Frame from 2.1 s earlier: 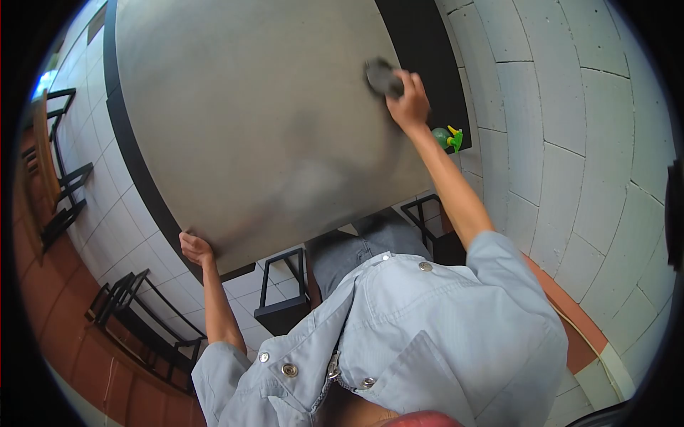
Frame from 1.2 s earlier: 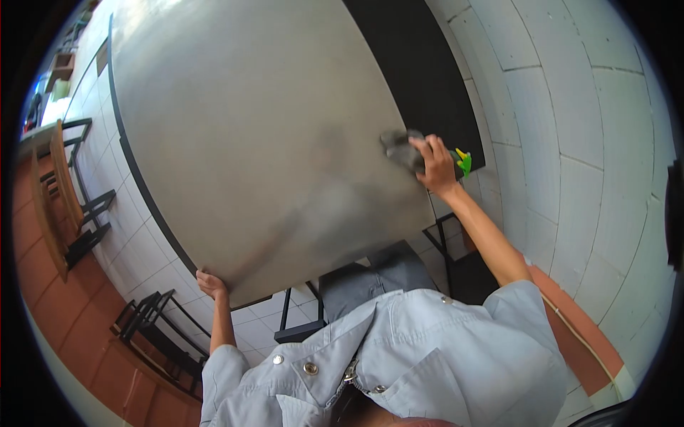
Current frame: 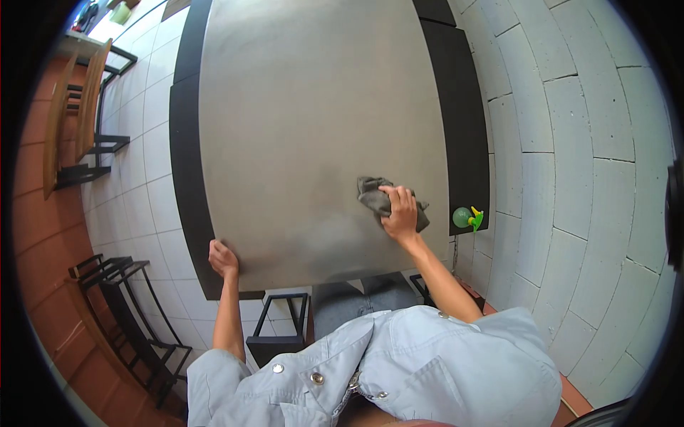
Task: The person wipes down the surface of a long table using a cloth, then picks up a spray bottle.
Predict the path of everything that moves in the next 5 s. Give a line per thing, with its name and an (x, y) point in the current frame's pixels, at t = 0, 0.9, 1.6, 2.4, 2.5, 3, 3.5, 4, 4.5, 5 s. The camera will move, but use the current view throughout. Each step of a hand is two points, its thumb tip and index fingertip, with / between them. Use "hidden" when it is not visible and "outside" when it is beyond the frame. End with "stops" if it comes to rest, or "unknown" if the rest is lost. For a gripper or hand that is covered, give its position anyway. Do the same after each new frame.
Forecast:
dark grey cleaning cloth: (385, 201) (442, 251) (426, 238) (433, 239) (407, 247) (440, 239) (388, 279) (344, 245) (382, 295) (448, 250)
left hand: (215, 241)/(220, 242) (250, 274)/(235, 266) unknown
right hand: (386, 212)/(383, 189) (441, 259)/(452, 248) (433, 252)/(435, 232) (433, 253)/(445, 236) (409, 259)/(420, 240) (442, 249)/(451, 232) (395, 281)/(390, 267) (353, 252)/(347, 232) (388, 304)/(387, 289) (445, 250)/(460, 241)

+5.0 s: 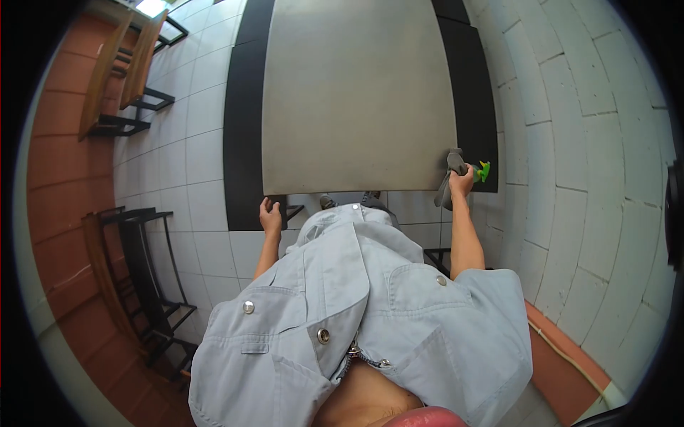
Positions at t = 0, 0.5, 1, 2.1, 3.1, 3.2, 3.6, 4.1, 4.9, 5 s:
dark grey cleaning cloth: (455, 168) (450, 157) (344, 150) (278, 193) (294, 172) (287, 156) (270, 183) (383, 145) (395, 133) (390, 114)
left hand: (278, 202)/(267, 197) (282, 205)/(266, 198) (279, 195)/(265, 185) (254, 201)/(253, 189) (240, 193)/(256, 189) (240, 192)/(256, 189) (246, 193)/(258, 188) (254, 185)/(261, 183) (271, 194)/(259, 184) (267, 194)/(259, 183)
right hand: (453, 167)/(465, 161) (443, 164)/(459, 150) (342, 163)/(348, 142) (288, 200)/(278, 184) (308, 179)/(295, 162) (297, 166)/(288, 148) (281, 190)/(269, 175) (388, 156)/(390, 138) (400, 139)/(399, 123) (394, 123)/(397, 107)

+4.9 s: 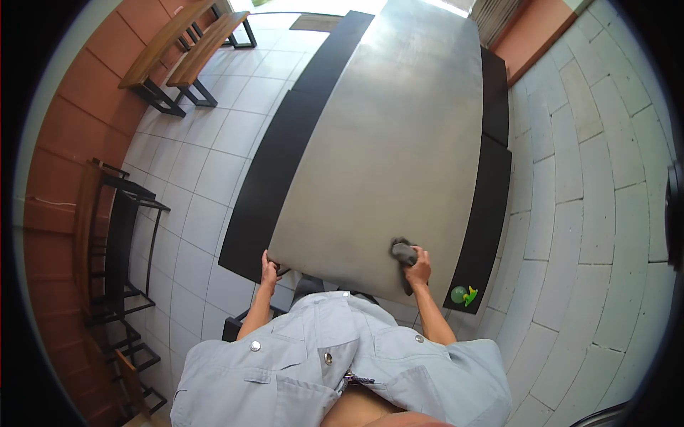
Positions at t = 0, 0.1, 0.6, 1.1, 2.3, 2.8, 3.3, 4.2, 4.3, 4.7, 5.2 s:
dark grey cleaning cloth: (405, 255) (407, 236) (334, 265) (309, 218) (352, 221) (284, 247) (321, 208) (286, 224) (284, 244) (340, 190) (288, 252)
left hand: (275, 265)/(267, 249) (272, 264)/(267, 248) (264, 247)/(267, 254) (264, 246)/(266, 249) (258, 250)/(263, 247) (264, 235)/(269, 237) (272, 234)/(271, 236) (266, 235)/(272, 239) stops
right hand: (407, 262)/(412, 248) (407, 245)/(416, 232) (342, 273)/(335, 259) (317, 230)/(312, 212) (357, 227)/(360, 214) (301, 250)/(291, 234) (324, 218)/(330, 202) (296, 235)/(293, 216) (296, 252)/(288, 233) (339, 203)/(349, 187) (300, 259)/(291, 241)

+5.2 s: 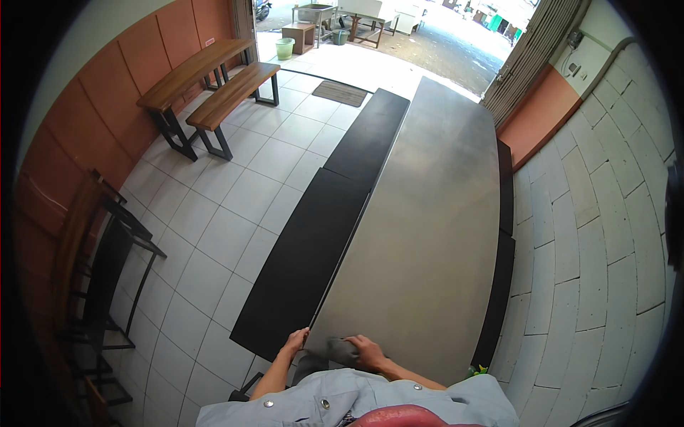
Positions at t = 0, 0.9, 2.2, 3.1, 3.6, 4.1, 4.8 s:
dark grey cleaning cloth: (342, 349) (340, 352) (341, 307) (318, 331) (343, 341) (312, 358) (344, 325)
left hand: (308, 327)/(310, 333) (298, 338)/(304, 340) (289, 339)/(301, 343) (280, 328)/(291, 333) (289, 329)/(302, 331) (291, 336)/(303, 337) (315, 322)/(317, 323)
right hand: (353, 356)/(346, 339) (350, 357)/(342, 342) (347, 313)/(348, 298) (328, 338)/(325, 321) (350, 345)/(348, 331) (323, 363)/(315, 349) (352, 329)/(352, 314)

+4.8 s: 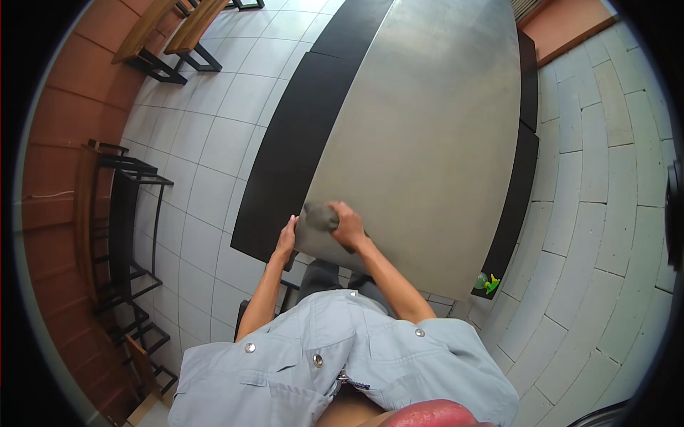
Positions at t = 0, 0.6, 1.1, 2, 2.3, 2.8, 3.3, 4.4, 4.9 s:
dark grey cleaning cloth: (323, 218) (397, 135) (357, 188) (389, 145) (371, 141) (429, 264) (468, 293) (434, 301) (406, 280)
left hand: (295, 217)/(302, 217) (321, 223)/(299, 207) (310, 216)/(297, 206) (303, 216)/(298, 206) (309, 216)/(304, 209) (317, 222)/(306, 215) (322, 228)/(307, 220) (285, 243)/(294, 243) (289, 246)/(316, 253)
right hand: (334, 223)/(331, 204) (399, 141)/(408, 127) (367, 190)/(358, 173) (393, 146)/(393, 132) (376, 145)/(377, 131) (434, 272)/(434, 255) (460, 298)/(477, 295) (429, 301)/(442, 303) (404, 292)/(417, 275)

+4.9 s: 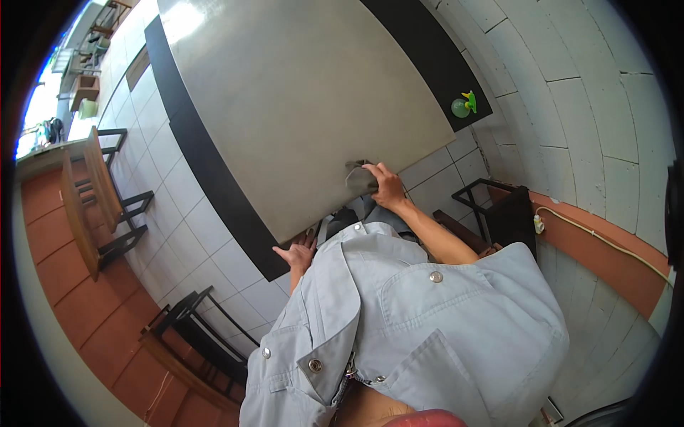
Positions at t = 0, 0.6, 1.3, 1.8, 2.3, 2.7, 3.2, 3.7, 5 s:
dark grey cleaning cloth: (362, 179) (442, 90) (407, 56) (338, 137) (402, 45) (348, 140) (397, 50) (324, 66) (317, 8)
left hand: (271, 246)/(299, 228) (279, 220)/(305, 213) (293, 208)/(318, 211) (289, 208)/(308, 208) (289, 209)/(313, 210) (285, 208)/(313, 203) (286, 209)/(309, 203) (283, 218)/(314, 217) (244, 176)/(243, 182)
right hand: (374, 189)/(364, 167) (444, 101)/(452, 79) (410, 65)/(413, 42) (351, 141)/(336, 127) (410, 54)/(409, 35) (362, 148)/(347, 131) (403, 58)/(402, 40) (332, 73)/(323, 57) (319, 13)/outside

